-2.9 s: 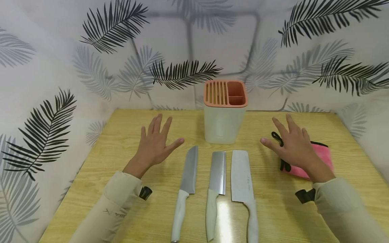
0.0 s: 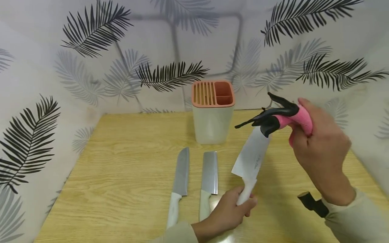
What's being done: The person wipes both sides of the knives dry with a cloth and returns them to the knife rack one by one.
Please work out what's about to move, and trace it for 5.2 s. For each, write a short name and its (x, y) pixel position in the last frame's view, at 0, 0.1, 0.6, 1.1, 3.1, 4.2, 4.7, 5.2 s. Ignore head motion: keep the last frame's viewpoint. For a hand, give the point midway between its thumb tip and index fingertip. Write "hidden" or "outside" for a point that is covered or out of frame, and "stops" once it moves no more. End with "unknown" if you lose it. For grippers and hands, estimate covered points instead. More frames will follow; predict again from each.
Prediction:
wide cleaver with white handle: (250, 165) (253, 165) (259, 114) (238, 114) (238, 108) (238, 158) (238, 135) (239, 112)
pink and gray cloth with black trim: (284, 117) (275, 119) (251, 154) (230, 155) (220, 151) (265, 106) (223, 153) (225, 152)
left hand: (251, 193) (251, 190) (248, 188) (239, 177) (236, 173) (236, 193) unknown
right hand: (291, 112) (282, 115) (244, 161) (224, 161) (219, 157) (260, 107) (226, 154) (222, 157)

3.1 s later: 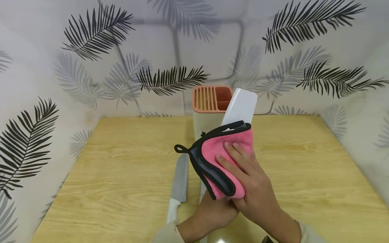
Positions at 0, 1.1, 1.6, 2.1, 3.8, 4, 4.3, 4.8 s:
wide cleaver with white handle: (239, 113) (239, 164) (239, 140) (240, 118) hidden (243, 120) (235, 170) (241, 164)
pink and gray cloth with black trim: (224, 159) (270, 112) (228, 161) (226, 159) (228, 168) (230, 162) (244, 140) (288, 125)
left hand: (237, 180) (237, 200) unknown
right hand: (220, 163) (261, 113) (227, 160) (223, 163) (226, 170) (227, 164) (243, 145) (278, 126)

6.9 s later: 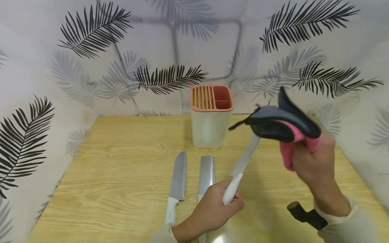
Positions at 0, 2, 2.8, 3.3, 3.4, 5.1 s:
wide cleaver with white handle: (242, 163) (237, 168) (237, 167) (246, 166) (239, 169) (239, 123)
pink and gray cloth with black trim: (289, 128) hidden (256, 136) (278, 134) (258, 149) (224, 173)
left hand: (239, 195) (228, 176) (226, 197) (232, 196) (232, 192) (226, 178)

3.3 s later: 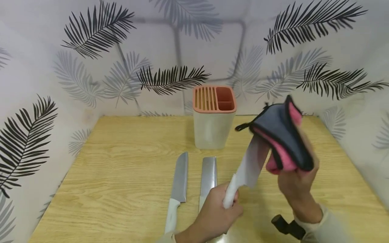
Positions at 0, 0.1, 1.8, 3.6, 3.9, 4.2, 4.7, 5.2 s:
wide cleaver with white handle: (249, 169) (242, 172) (243, 126) (233, 188) (235, 188) (237, 189) (239, 190) (240, 192)
pink and gray cloth with black trim: (283, 137) (262, 152) (227, 176) (302, 138) (299, 140) (296, 141) (292, 142) (293, 143)
left hand: (234, 199) (235, 195) (229, 181) (241, 203) (246, 203) (249, 211) unknown
right hand: (270, 137) (259, 149) (226, 176) (301, 134) (296, 136) (292, 138) stops

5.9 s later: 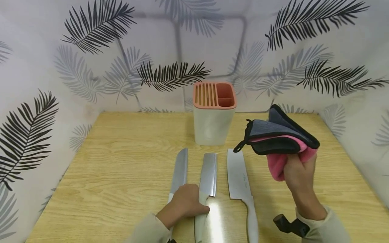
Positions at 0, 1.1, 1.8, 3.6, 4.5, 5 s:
narrow rectangular steel knife with cream handle: (207, 188) (201, 170) (230, 167) (224, 164) (228, 167) (231, 165)
pink and gray cloth with black trim: (283, 141) (227, 150) (272, 122) hidden (249, 131) (258, 140)
left hand: (202, 200) (213, 174) (223, 187) (220, 182) (222, 186) (227, 181)
right hand: (279, 138) (221, 151) (264, 122) unknown

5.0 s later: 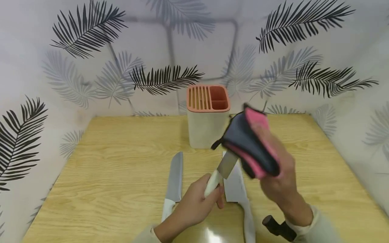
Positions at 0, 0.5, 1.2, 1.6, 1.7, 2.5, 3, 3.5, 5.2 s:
pink and gray cloth with black trim: (252, 142) (219, 162) (253, 127) (269, 133) (275, 135) (241, 143) (278, 114) hidden hidden
left hand: (222, 184) (213, 178) (220, 186) (217, 180) (217, 177) (222, 179) (225, 185) (231, 192) (224, 188)
right hand: (246, 143) (212, 167) (248, 127) unknown

